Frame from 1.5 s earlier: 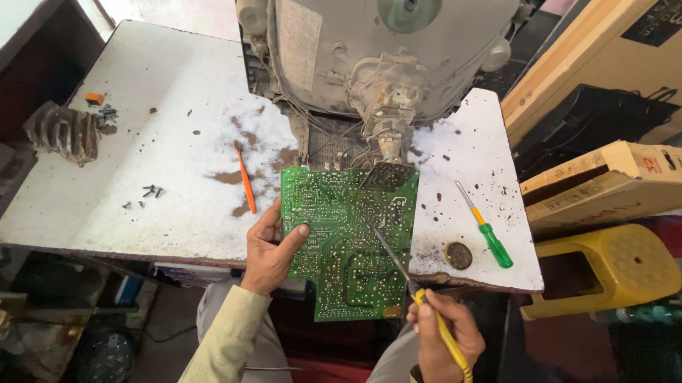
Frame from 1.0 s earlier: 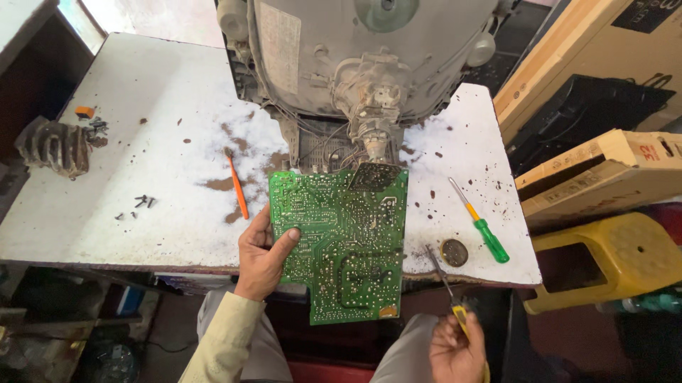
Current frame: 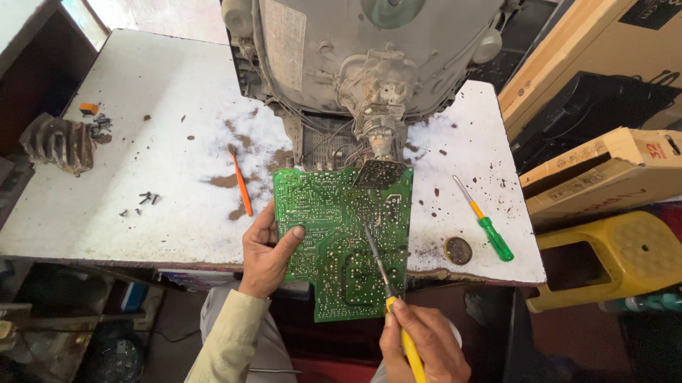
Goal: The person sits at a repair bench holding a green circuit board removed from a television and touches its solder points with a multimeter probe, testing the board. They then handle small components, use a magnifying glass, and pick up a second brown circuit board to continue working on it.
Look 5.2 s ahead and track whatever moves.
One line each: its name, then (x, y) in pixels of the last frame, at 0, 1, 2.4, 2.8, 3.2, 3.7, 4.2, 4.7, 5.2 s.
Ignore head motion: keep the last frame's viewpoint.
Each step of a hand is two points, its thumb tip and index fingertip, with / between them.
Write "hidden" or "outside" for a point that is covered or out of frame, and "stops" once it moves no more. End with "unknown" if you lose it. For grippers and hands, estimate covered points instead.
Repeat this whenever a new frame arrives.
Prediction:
yellow-handled soldering iron: (393, 304) (468, 312) (429, 295) (431, 288) (430, 287) (469, 309) (477, 311) (433, 285) (432, 282)
right hand: (389, 312)/(399, 299) (483, 318)/(470, 314) (441, 309)/(441, 295) (444, 299)/(440, 287) (443, 294)/(439, 282) (485, 321)/(476, 309) (494, 321)/(485, 310) (450, 295)/(444, 279) (449, 291)/(440, 277)

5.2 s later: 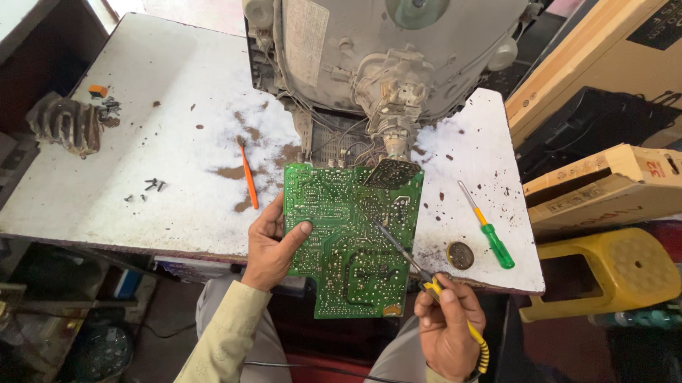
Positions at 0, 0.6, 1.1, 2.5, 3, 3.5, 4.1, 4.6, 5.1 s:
yellow-handled soldering iron: (433, 285) (435, 304) (456, 311) (441, 310) (439, 317) (403, 302) (388, 302) (452, 311) (426, 289)
right hand: (449, 295)/(441, 281) (448, 319)/(451, 304) (470, 320)/(463, 308) (453, 322)/(453, 311) (445, 333)/(449, 320) (401, 313)/(412, 297) (380, 312)/(391, 297) (465, 324)/(464, 311) (439, 299)/(437, 284)

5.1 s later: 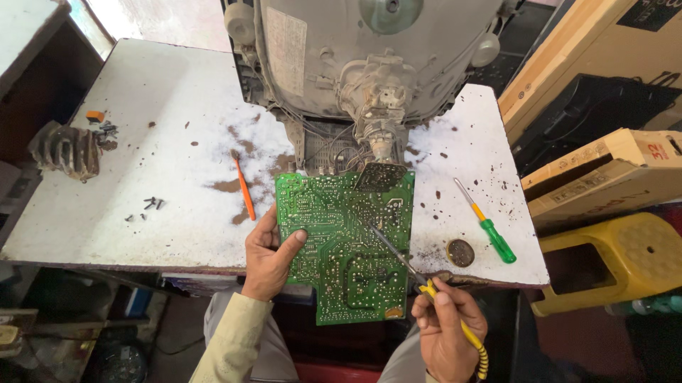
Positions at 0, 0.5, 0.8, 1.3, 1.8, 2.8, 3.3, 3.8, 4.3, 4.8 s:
yellow-handled soldering iron: (428, 288) (429, 286) (437, 300) (469, 310) (514, 309) (466, 300) (436, 285) (434, 282) (424, 290) (470, 310)
green circuit board: (347, 246) (348, 246) (346, 246) (338, 240) (335, 239) (349, 243) stops
right hand: (442, 298)/(439, 283) (440, 291)/(438, 280) (452, 313)/(453, 301) (482, 320)/(476, 307) (524, 315)/(523, 307) (486, 308)/(482, 294) (453, 292)/(448, 281) (451, 288)/(445, 278) (431, 301)/(434, 287) (490, 315)/(477, 309)

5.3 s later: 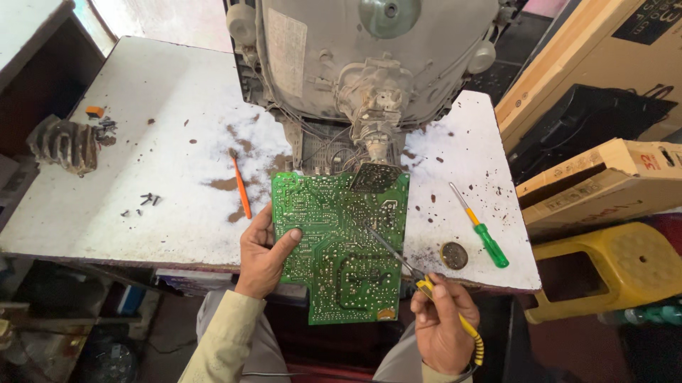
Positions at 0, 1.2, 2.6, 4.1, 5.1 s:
yellow-handled soldering iron: (425, 285) (412, 295) (450, 299) (429, 288) (405, 303)
right hand: (442, 291)/(435, 280) (419, 307)/(421, 293) (465, 309)/(459, 297) (445, 296)/(438, 285) (407, 314)/(414, 300)

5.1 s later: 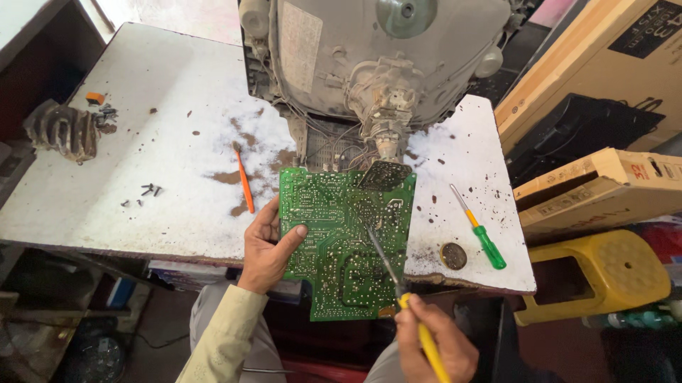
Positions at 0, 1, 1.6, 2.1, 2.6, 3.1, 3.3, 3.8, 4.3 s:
yellow-handled soldering iron: (406, 301) (455, 312) (425, 283) (425, 286) (423, 297) (460, 313) (435, 293) (428, 287) (422, 290)
right hand: (407, 312)/(415, 298) (470, 319)/(458, 313) (441, 291)/(436, 279) (440, 290)/(433, 281) (434, 312)/(436, 301) (474, 321)/(464, 311) (452, 304)/(446, 292) (442, 294)/(436, 284) (432, 298)/(430, 286)

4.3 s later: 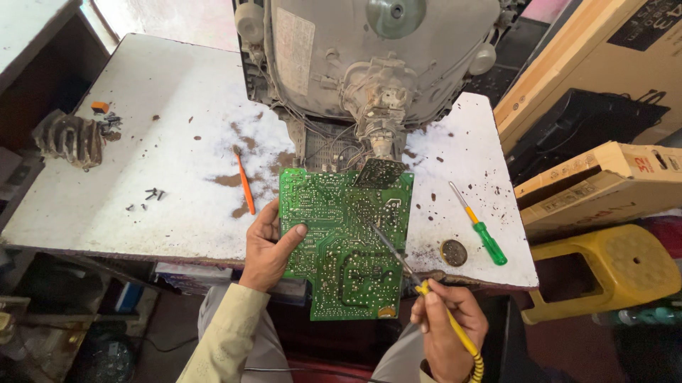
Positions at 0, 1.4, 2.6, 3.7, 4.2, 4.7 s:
yellow-handled soldering iron: (423, 287) (427, 284) (429, 286) (458, 307) (428, 292) (426, 290)
right hand: (433, 295)/(431, 283) (442, 296)/(437, 281) (445, 294)/(438, 283) (478, 312)/(463, 314) (445, 301)/(438, 288) (443, 298)/(436, 288)

